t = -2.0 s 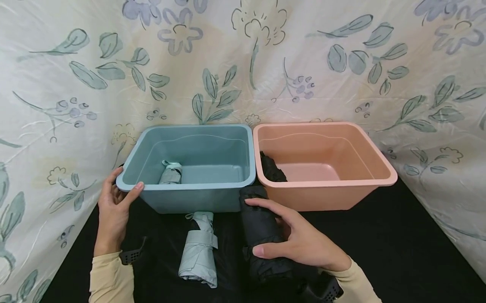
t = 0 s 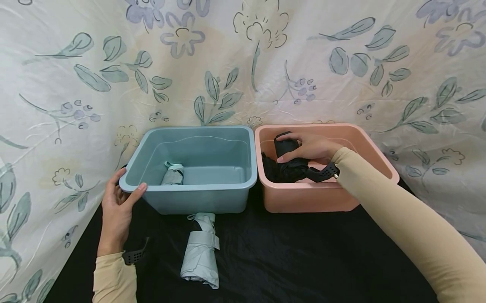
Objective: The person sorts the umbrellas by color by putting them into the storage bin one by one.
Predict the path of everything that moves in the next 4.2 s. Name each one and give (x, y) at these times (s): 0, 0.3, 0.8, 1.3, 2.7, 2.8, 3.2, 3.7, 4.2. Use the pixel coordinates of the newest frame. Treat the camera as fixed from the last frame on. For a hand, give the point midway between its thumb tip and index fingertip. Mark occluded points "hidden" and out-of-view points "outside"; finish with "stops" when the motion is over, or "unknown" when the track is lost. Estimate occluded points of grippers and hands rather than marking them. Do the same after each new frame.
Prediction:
black folded umbrella: (290, 157) (287, 159) (286, 163) (285, 166) (291, 174) stops
right hand: (279, 149) (276, 155) (275, 159) (275, 162) (283, 162) (283, 162) (282, 157) (281, 153) (286, 161)

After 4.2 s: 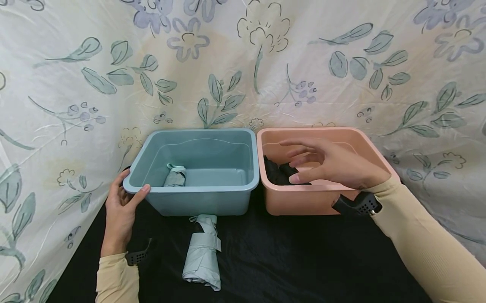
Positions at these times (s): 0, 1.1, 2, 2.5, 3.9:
right hand: (288, 161) (272, 217) (225, 233) (211, 238) (190, 245)

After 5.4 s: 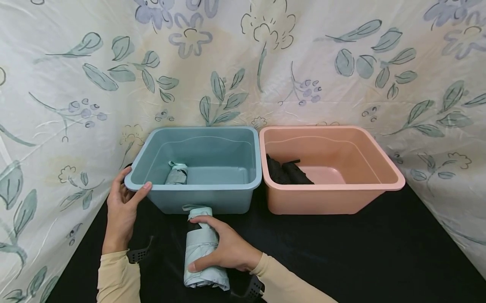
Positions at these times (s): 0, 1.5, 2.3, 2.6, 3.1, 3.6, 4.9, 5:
light blue folded umbrella: (203, 249) (194, 177) (190, 152) (187, 153) (183, 161) (182, 168) (187, 176) (187, 176)
right hand: (191, 244) (182, 169) (183, 138) (179, 141) (174, 152) (176, 159) stops

